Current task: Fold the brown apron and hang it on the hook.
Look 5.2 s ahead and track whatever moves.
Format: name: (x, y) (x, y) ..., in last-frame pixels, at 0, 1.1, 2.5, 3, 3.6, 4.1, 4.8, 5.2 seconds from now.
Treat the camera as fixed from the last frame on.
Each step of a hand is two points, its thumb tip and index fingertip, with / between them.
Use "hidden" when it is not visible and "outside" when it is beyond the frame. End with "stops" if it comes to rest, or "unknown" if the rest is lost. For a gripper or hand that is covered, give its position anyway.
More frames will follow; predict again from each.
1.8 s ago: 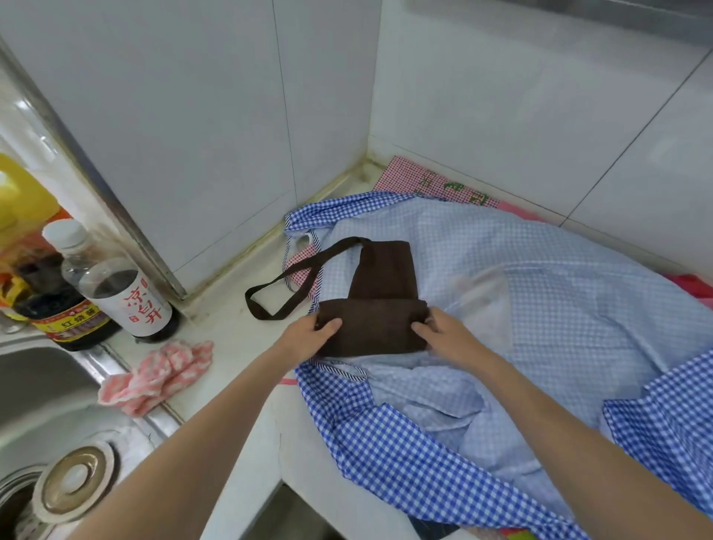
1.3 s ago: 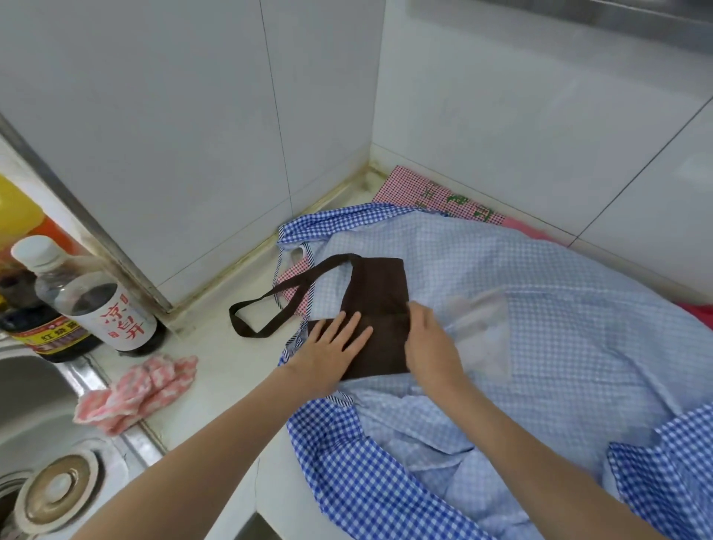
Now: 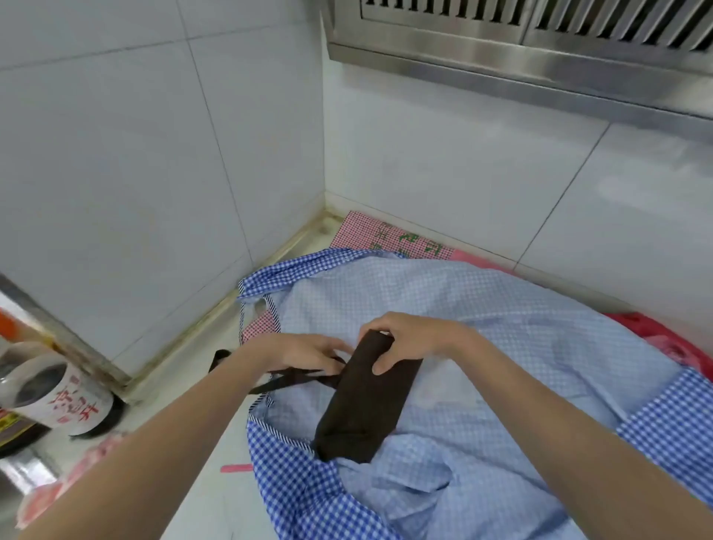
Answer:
brown apron: (369, 396) (533, 242) (482, 148) (497, 234) (562, 310) outside hidden hidden
left hand: (344, 374)/(356, 363) (412, 182)/(442, 244) (504, 104)/(500, 125) (545, 211)/(541, 209) (633, 308)/(627, 285) outside unknown
right hand: (370, 369)/(361, 356) (603, 226)/(587, 195) outside/(683, 106) (691, 142)/(634, 173) (654, 186)/(654, 247) outside unknown

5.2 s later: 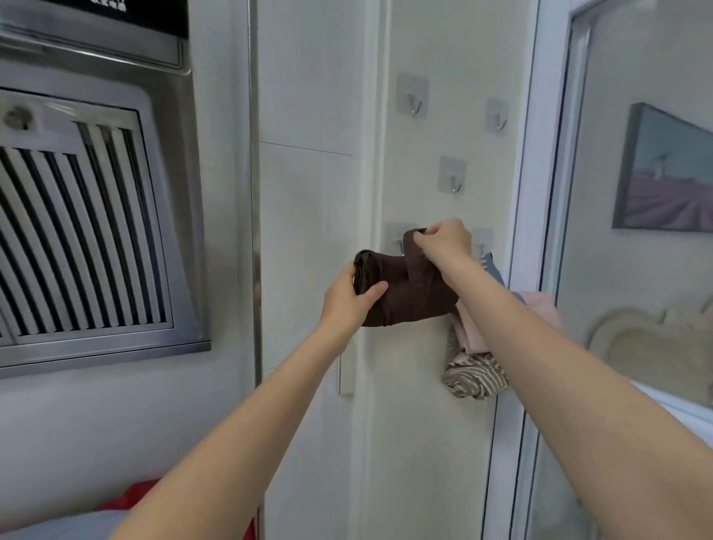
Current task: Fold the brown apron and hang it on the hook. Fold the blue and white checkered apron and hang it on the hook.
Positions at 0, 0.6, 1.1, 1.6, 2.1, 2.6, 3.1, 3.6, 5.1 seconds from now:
brown apron: (404, 289) (403, 330) (400, 332) (411, 326) (403, 330) (378, 334) hidden hidden hidden
blue and white checkered apron: (72, 528) (72, 528) (72, 528) (72, 528) (72, 528) (72, 528) (72, 528) hidden outside
left hand: (384, 278)/(375, 264) (384, 323)/(371, 306) (382, 332)/(365, 312) (392, 330)/(379, 316) (382, 345)/(355, 328) (336, 350)/(323, 340) outside outside unknown
right hand: (419, 237)/(417, 245) (410, 304)/(408, 302) (413, 303)/(420, 297) (423, 329)/(427, 298) (439, 335)/(429, 312) (393, 333)/(386, 319) outside outside unknown

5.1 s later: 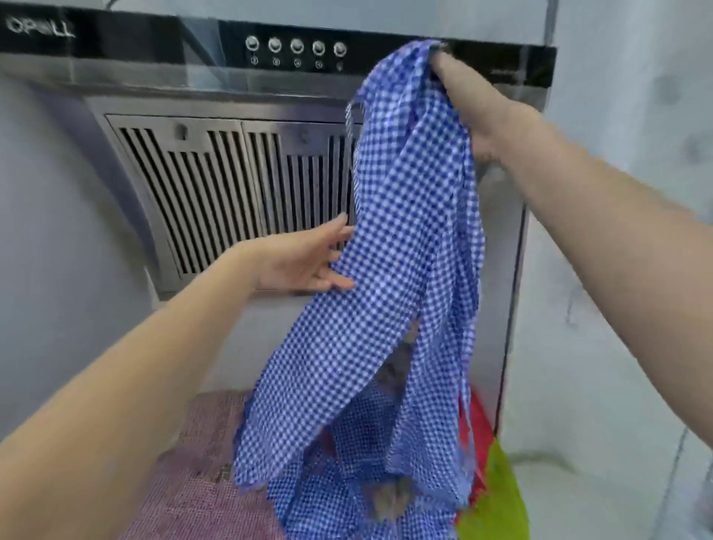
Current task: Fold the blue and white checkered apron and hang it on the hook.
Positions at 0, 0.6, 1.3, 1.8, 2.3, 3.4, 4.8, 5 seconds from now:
blue and white checkered apron: (384, 323) (436, 384) (433, 358) (507, 350) (345, 464) (350, 478) (377, 522) (408, 508)
left hand: (349, 216)/(373, 233) (411, 299)/(408, 310) (524, 176)/(518, 203) (451, 155)/(460, 175) (222, 446)/(214, 449) (296, 500)/(293, 472) outside/(365, 529) (372, 537)/(371, 515)
right hand: (405, 54)/(380, 89) (450, 125)/(443, 150) (477, 278)/(466, 274) (448, 193)/(440, 198) (310, 412)/(318, 415) (395, 472)/(396, 447) outside outside

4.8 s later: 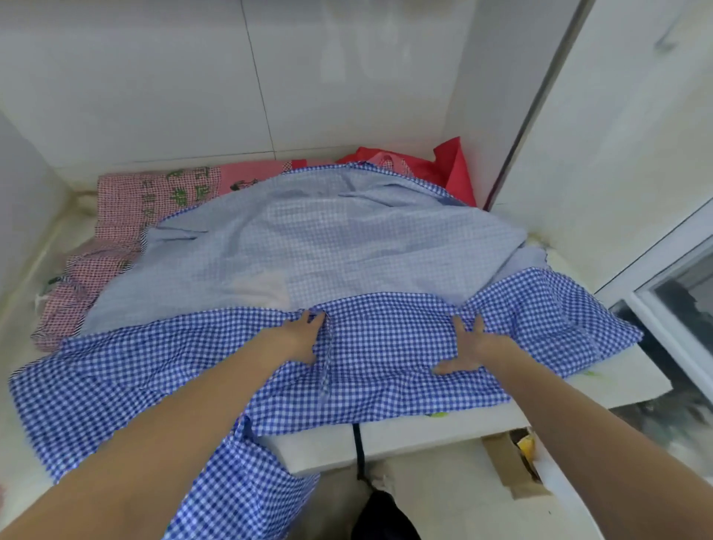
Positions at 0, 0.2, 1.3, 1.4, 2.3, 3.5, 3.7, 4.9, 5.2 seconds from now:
blue and white checkered apron: (329, 312) (359, 306) (373, 265) (367, 266) (361, 311) (401, 308) (411, 303) (407, 297) (359, 321)
left hand: (315, 356)/(324, 307) (329, 315)/(331, 295) (312, 110)/(310, 120) (278, 108)/(279, 119) (357, 233)/(353, 232) (446, 255)/(450, 242) (420, 211)/(420, 221) (378, 204)/(373, 198) (302, 222)/(308, 214)
right hand: (432, 368)/(455, 312) (460, 348)/(480, 324) (434, 220)/(442, 201) (466, 205)/(475, 201) (490, 290)/(491, 273) (513, 215)/(523, 216) (596, 165)/(609, 171) (596, 146)/(609, 120) (386, 181)/(378, 171)

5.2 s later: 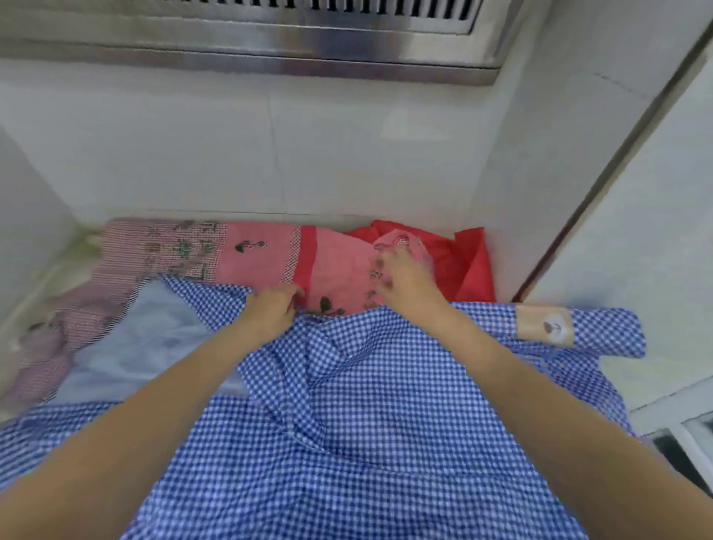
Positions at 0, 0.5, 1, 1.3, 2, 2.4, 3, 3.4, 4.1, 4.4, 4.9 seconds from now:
blue and white checkered apron: (334, 429) (243, 427) (172, 397) (177, 401) (165, 396) (208, 406) (224, 395) (223, 374) (250, 372) (264, 365) (281, 347)
left hand: (287, 304)/(297, 293) (90, 357)/(70, 348) (2, 331)/outside (46, 328)/(52, 303) (82, 289)/(101, 300) (25, 357)/(23, 353) (188, 322)/(191, 327) (153, 291)/(152, 295) (222, 287)/(228, 268) (248, 281)/(247, 274) (240, 248)/(233, 243)
right hand: (381, 278)/(375, 263) (201, 312)/(225, 287) (141, 225)/(143, 230) (103, 282)/(111, 248) (108, 349)/(110, 342) (174, 409)/(181, 408) (314, 307)/(321, 301) (298, 284)/(292, 277) (447, 269)/(457, 242) (413, 268)/(404, 247) (413, 217)/(414, 219)

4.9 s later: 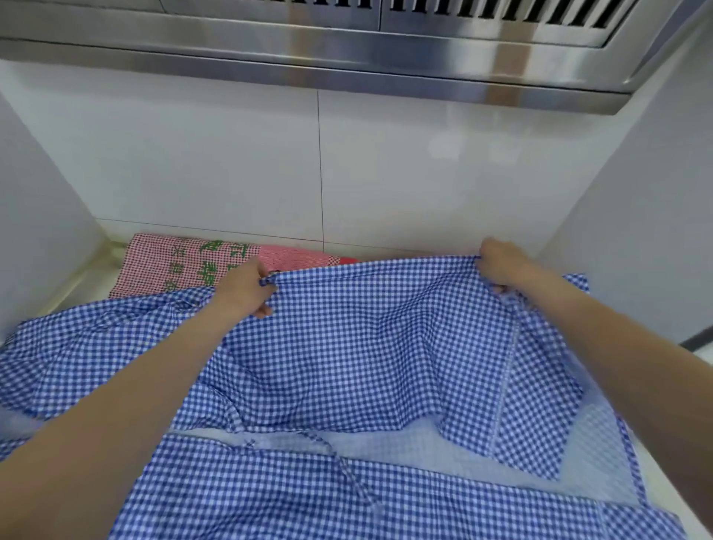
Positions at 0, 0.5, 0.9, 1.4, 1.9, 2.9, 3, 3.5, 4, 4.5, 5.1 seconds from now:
blue and white checkered apron: (312, 412) (331, 405) (319, 407) (323, 427) (314, 426) (351, 470) (364, 495) (359, 530) (383, 512) (367, 531) outside
left hand: (276, 286)/(269, 279) (275, 297)/(270, 258) (421, 436)/(430, 383) (439, 479)/(430, 473) (431, 435)/(440, 406) (460, 529)/(469, 471) outside/(480, 513) outside outside/(507, 534) outside/(480, 512) outside/(156, 500)
right hand: (483, 265)/(483, 267) (540, 241)/(539, 228) (552, 422)/(538, 388) (589, 519)/(572, 488) (545, 400)/(526, 359) outside outside outside outside (560, 506)/(560, 504) (290, 526)/(294, 491)

